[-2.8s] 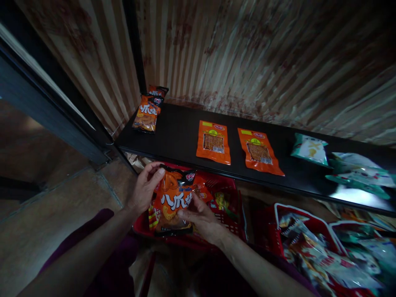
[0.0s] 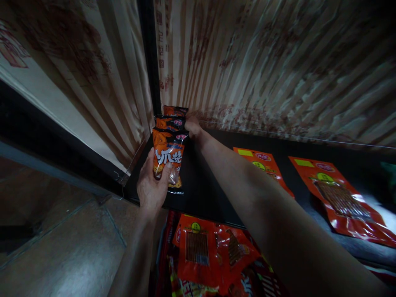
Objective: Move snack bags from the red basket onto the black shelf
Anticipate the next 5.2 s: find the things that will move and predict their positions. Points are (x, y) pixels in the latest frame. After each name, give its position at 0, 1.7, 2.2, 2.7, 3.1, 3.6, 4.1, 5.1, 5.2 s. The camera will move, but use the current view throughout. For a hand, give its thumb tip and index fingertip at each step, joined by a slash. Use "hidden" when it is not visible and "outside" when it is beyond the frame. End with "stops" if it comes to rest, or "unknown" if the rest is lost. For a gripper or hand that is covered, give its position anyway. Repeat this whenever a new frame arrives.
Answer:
orange and black snack bag: (168, 158) (171, 153) (166, 151) (167, 151) (165, 149) (157, 146) (156, 146) (156, 149) (157, 151)
orange and black snack bag: (170, 125) (170, 121) stops
left hand: (169, 165)/(155, 148) (169, 160)/(156, 144) (163, 158)/(148, 142) (161, 158)/(153, 145) (158, 159)/(149, 144) (154, 162)/(142, 148) (152, 165)/(144, 147) (155, 170)/(145, 151) (152, 171)/(148, 154)

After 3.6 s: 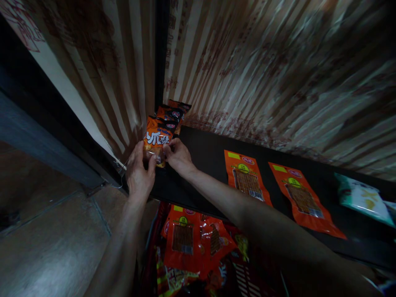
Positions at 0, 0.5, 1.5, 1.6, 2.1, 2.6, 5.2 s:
left hand: (154, 156)/(144, 141) (152, 158)/(146, 141) (155, 162)/(147, 144) (153, 163)/(151, 147) (212, 244)/(220, 235) outside (223, 263)/(220, 255)
right hand: (165, 145)/(167, 148) (163, 144)/(170, 139) (180, 164)/(181, 151) (189, 204)/(185, 187) (216, 295)/(216, 285) unknown

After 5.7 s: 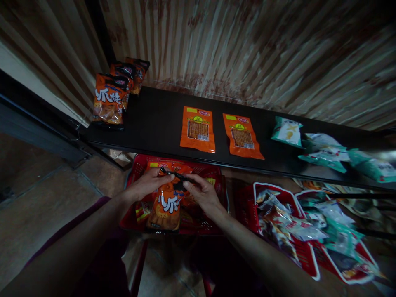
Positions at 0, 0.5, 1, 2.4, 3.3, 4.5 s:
orange and black snack bag: (167, 202) (173, 209) (176, 207) (175, 196) (175, 195) (167, 191)
left hand: (176, 176)/(177, 177) (176, 169)/(178, 174) (175, 165)/(179, 171) (170, 169)/(171, 170) (163, 164)/(164, 170) (165, 188)/(167, 186)
right hand: (185, 183)/(183, 177) (191, 174)/(188, 178) (191, 173)/(188, 180) (188, 176)/(184, 171) (178, 195)/(174, 193) (172, 193)/(167, 193)

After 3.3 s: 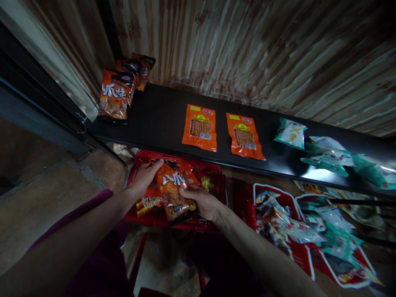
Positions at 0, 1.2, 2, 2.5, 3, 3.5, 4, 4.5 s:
orange and black snack bag: (176, 190) (168, 186) (165, 180) stops
left hand: (165, 160)/(165, 166) (166, 183)/(168, 181) (166, 183)/(167, 179) (166, 177)/(166, 177) (163, 177)/(165, 177) (162, 180)/(163, 180) (168, 174)/(169, 175) (167, 170)/(168, 175)
right hand: (178, 190)/(175, 188) (172, 188)/(168, 188) (170, 198)/(171, 182) (172, 198)/(177, 177) (172, 197)/(175, 192) (172, 196)/(176, 190) (171, 196)/(174, 192) (170, 201)/(171, 195)

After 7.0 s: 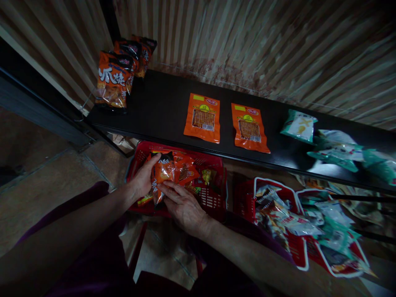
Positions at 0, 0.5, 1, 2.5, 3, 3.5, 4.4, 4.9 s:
orange and black snack bag: (163, 176) (162, 179) (171, 186) (166, 180) (167, 176) (167, 175) (167, 181) (165, 180)
left hand: (162, 156)/(170, 159) (159, 157)/(168, 161) (168, 164)/(177, 168) (158, 156)/(163, 159) (163, 156)/(171, 160) (163, 157)/(164, 157) (162, 164)/(166, 165) (161, 161)/(163, 162)
right hand: (167, 204)/(161, 205) (170, 195)/(166, 192) (187, 170)/(186, 170) (173, 187)/(171, 179) (173, 186)/(174, 173) (176, 182)/(176, 170) (177, 183)/(175, 176) (174, 188)/(174, 174)

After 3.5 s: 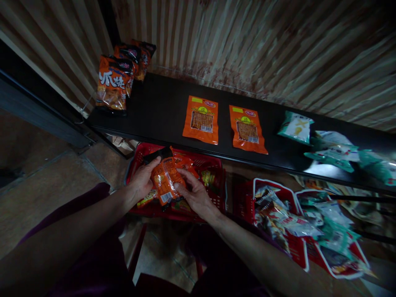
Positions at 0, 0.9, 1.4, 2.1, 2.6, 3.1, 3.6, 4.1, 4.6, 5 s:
orange and black snack bag: (166, 177) (166, 182) (164, 181) (165, 180) (164, 180) (164, 181) (168, 178) (174, 179) (173, 179) (170, 183)
left hand: (162, 159)/(163, 158) (161, 165)/(165, 166) (160, 163)/(162, 163) (159, 162)/(161, 163) (160, 162)/(162, 164) (159, 164)/(164, 165) (161, 163)/(165, 169) (164, 167)/(167, 172) (162, 172)/(161, 169) (158, 169)/(157, 167)
right hand: (174, 183)/(175, 171) (176, 184)/(174, 177) (173, 189)/(173, 175) (176, 190)/(176, 172) (179, 192)/(171, 172) (173, 198)/(170, 175) (167, 199)/(173, 176) (171, 196)/(175, 173) (180, 193)/(176, 177) (179, 193)/(180, 187)

